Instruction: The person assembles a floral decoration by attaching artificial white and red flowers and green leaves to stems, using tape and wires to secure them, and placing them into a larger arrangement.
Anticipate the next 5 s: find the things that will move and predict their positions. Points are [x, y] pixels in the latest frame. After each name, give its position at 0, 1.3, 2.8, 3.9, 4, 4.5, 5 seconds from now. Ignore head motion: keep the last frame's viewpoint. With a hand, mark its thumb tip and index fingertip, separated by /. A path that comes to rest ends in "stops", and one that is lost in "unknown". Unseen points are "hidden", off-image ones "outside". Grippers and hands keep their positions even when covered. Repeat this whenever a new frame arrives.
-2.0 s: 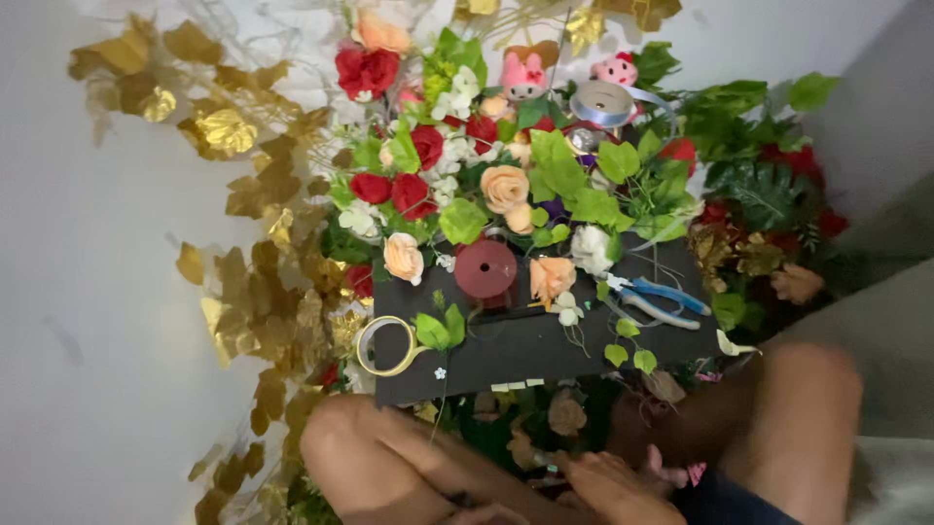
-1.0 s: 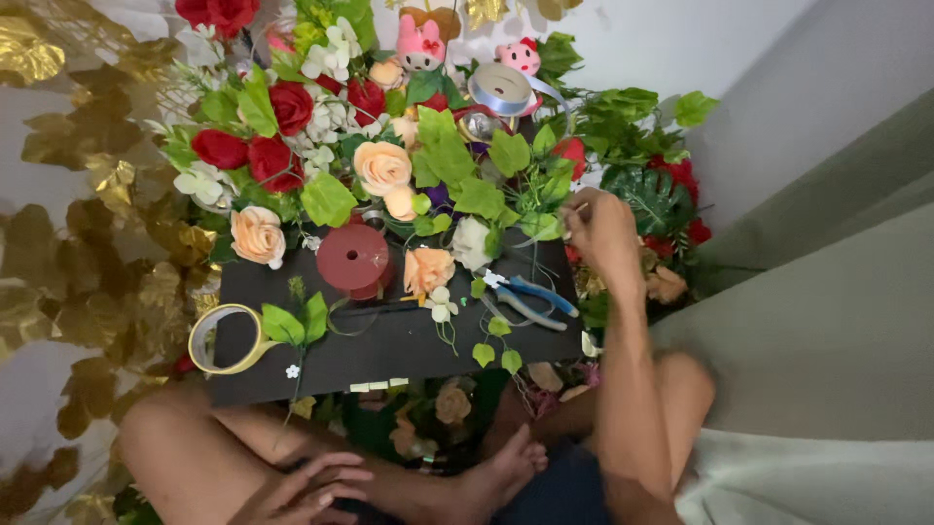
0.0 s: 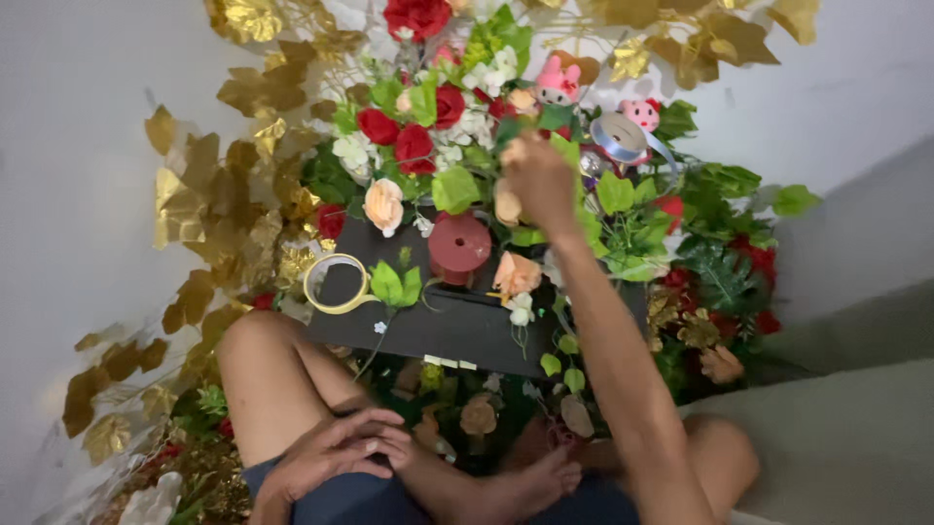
peach rose with dark leaves: [522, 101] [518, 99] [420, 332] [422, 359] [422, 358] [420, 363] [414, 356]
red rose with white blossoms: [501, 112] [501, 112] [501, 112] [501, 112] [501, 112] [579, 124] [467, 40]
left hand: [378, 444]/[406, 429] [383, 444]/[411, 433] [411, 375]/[425, 393] [414, 404]/[427, 425] [414, 403]/[429, 422] [412, 406]/[425, 425] [406, 399]/[422, 420]
right hand: [511, 159]/[511, 129] [518, 166]/[506, 143] [502, 141]/[482, 115] [579, 118]/[597, 104] [543, 129]/[587, 95] [582, 116]/[582, 110] [478, 45]/[474, 27]

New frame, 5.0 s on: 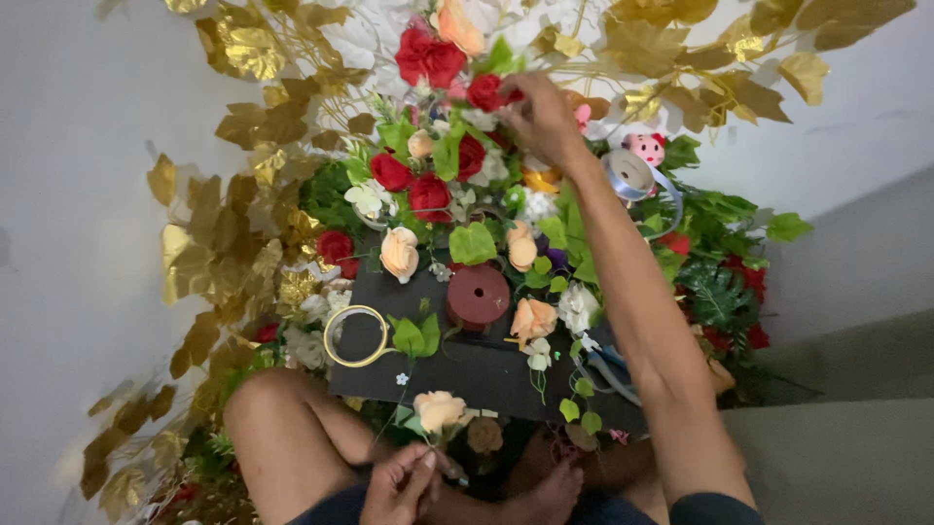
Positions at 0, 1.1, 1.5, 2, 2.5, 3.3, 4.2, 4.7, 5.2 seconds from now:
peach rose with dark leaves: [439, 411] [439, 430] [445, 414] [448, 422] [464, 425] [444, 354] [467, 398] [441, 372] [432, 389]
red rose with green leaves: hidden [596, 125] [636, 142] [611, 123] [625, 134] [642, 178] [651, 158] [595, 249] [426, 431]
left hand: [437, 459]/[453, 479] [434, 476]/[447, 492] [439, 462]/[453, 478] [438, 469]/[446, 494] [448, 467]/[451, 496] [439, 389]/[454, 381] [450, 433]/[464, 451] [452, 418]/[465, 427] [425, 481]/[417, 457]
right hand: [504, 111]/[501, 94] [650, 136]/[634, 134] [649, 178]/[647, 181] [616, 160]/[619, 177] [631, 175]/[631, 196] [654, 222]/[653, 232] [653, 204]/[648, 221] [617, 316]/[610, 326] [447, 457]/[464, 462]

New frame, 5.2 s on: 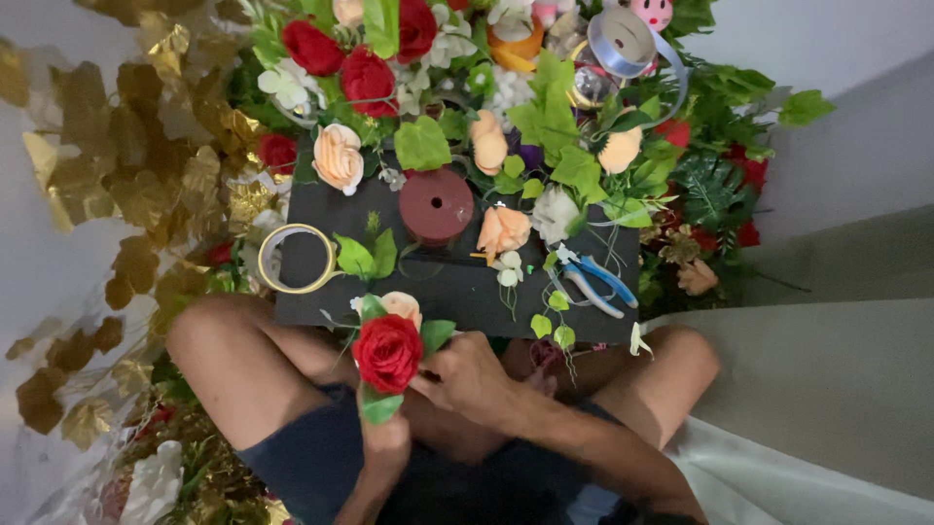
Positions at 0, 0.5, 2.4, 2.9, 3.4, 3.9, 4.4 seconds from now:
peach rose with dark leaves: [394, 308] [286, 322] [538, 272] [659, 262] [622, 224] [597, 226] [597, 226]
red rose with green leaves: [387, 353] [282, 374] [590, 288] [706, 307] [681, 248] [684, 181] [541, 264]
ruffled salmon-peach rose: [504, 230] [496, 225] [606, 234] [603, 238] [600, 241] hidden hidden
green leaf sprig on wire stem: [366, 257] [366, 257] [366, 257] [366, 257] [375, 253] [396, 229] [421, 221]
left hand: [392, 399]/[382, 377] [324, 403]/[316, 403] [531, 348]/[531, 331] [489, 371]/[466, 358] [371, 294]/[361, 299] [376, 281]/[381, 274] [413, 272]/[420, 270]
right hand: [403, 384]/[422, 387] [491, 246]/[500, 210] [639, 310]/[624, 307] [636, 284]/[648, 289] [604, 249]/[620, 288] [653, 239]/[663, 213] [528, 311]/[511, 310]

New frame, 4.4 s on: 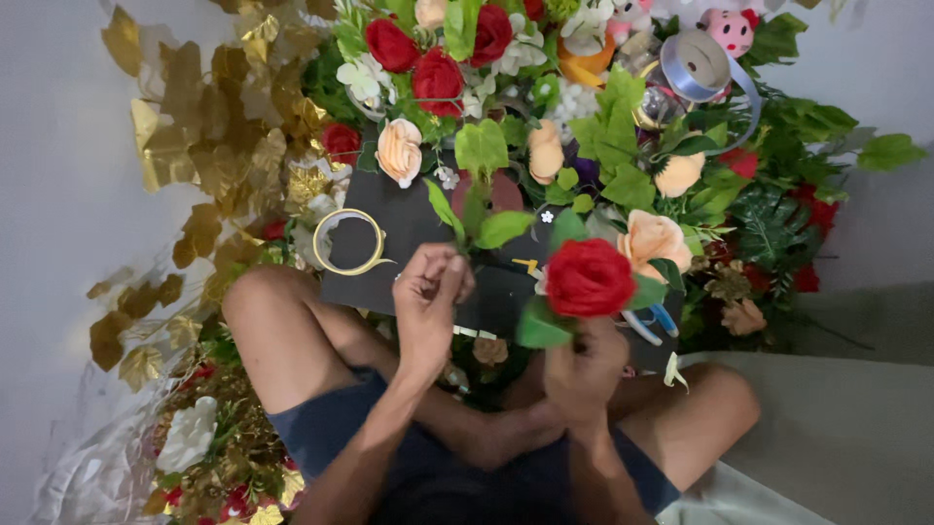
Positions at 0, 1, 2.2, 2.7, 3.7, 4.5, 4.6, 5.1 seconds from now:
red rose with green leaves: [590, 277] [512, 271] [483, 259] [442, 290] [466, 235] [468, 224] [467, 227] [436, 218]
green leaf sprig on wire stem: [476, 219] [491, 233] [458, 219] [497, 270] [511, 236] [513, 230] [513, 230] [483, 218]
left hand: [461, 267]/[469, 267] [486, 310]/[485, 303] [486, 298]/[478, 294] [482, 314]/[472, 321] [471, 288]/[471, 297] [479, 277]/[474, 290] [475, 279]/[467, 288] [469, 267]/[459, 271]
right hand: [569, 322]/[552, 318] [512, 318]/[493, 297] [490, 323]/[486, 312] [474, 342]/[480, 364] [487, 302]/[476, 308] [480, 293]/[459, 299] [481, 295]/[461, 299] [465, 296]/[451, 304]

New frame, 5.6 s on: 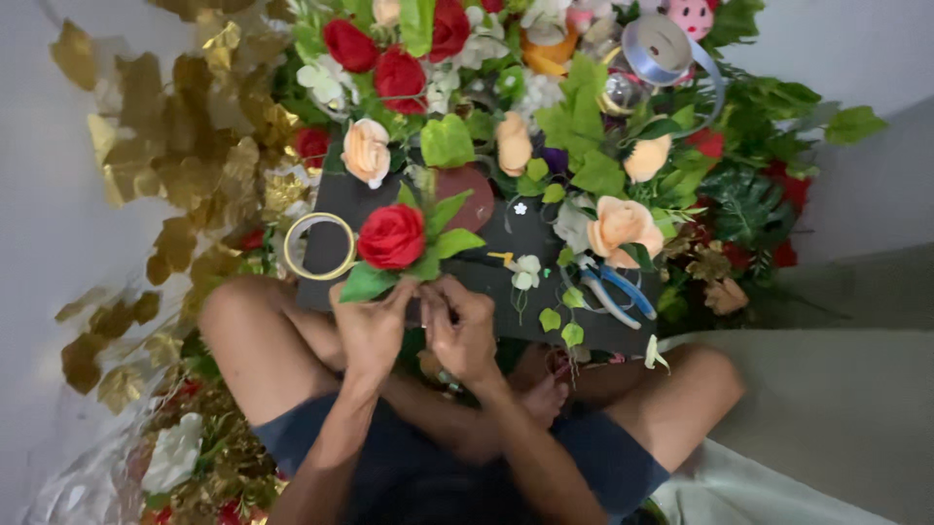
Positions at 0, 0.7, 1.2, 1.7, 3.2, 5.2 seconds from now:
red rose with green leaves: [391, 238] [391, 273] [399, 283] [413, 276] [451, 217] hidden
green leaf sprig on wire stem: [442, 226] [446, 260] [456, 273] [466, 268] [476, 232] hidden
left hand: [418, 289]/[409, 283] [415, 320]/[390, 333] [415, 334]/[388, 336] [413, 328]/[390, 343] [390, 266]/[383, 272] [575, 376]/[573, 383]
right hand: [436, 297]/[417, 314] [437, 322]/[434, 355] [435, 330]/[444, 366] [441, 334]/[440, 359] [648, 425]/[624, 413] [702, 293]/[702, 296]

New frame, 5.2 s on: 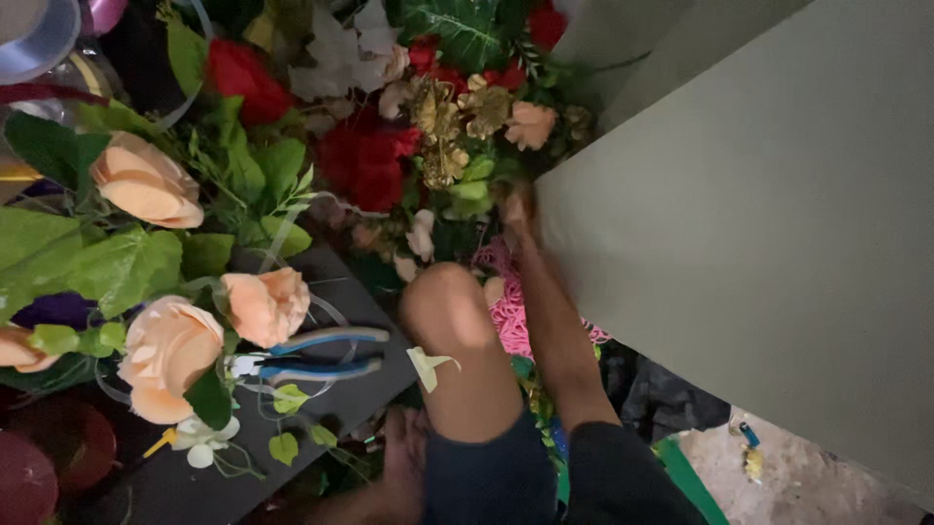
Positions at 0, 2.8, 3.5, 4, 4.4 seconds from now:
ivy sprig with three broad leaves: hidden [661, 420] outside outside outside
left hand: [407, 411]/[413, 415] outside outside outside outside
right hand: [485, 166]/[487, 169] [706, 410]/[721, 419] outside outside [419, 523]/[420, 510]

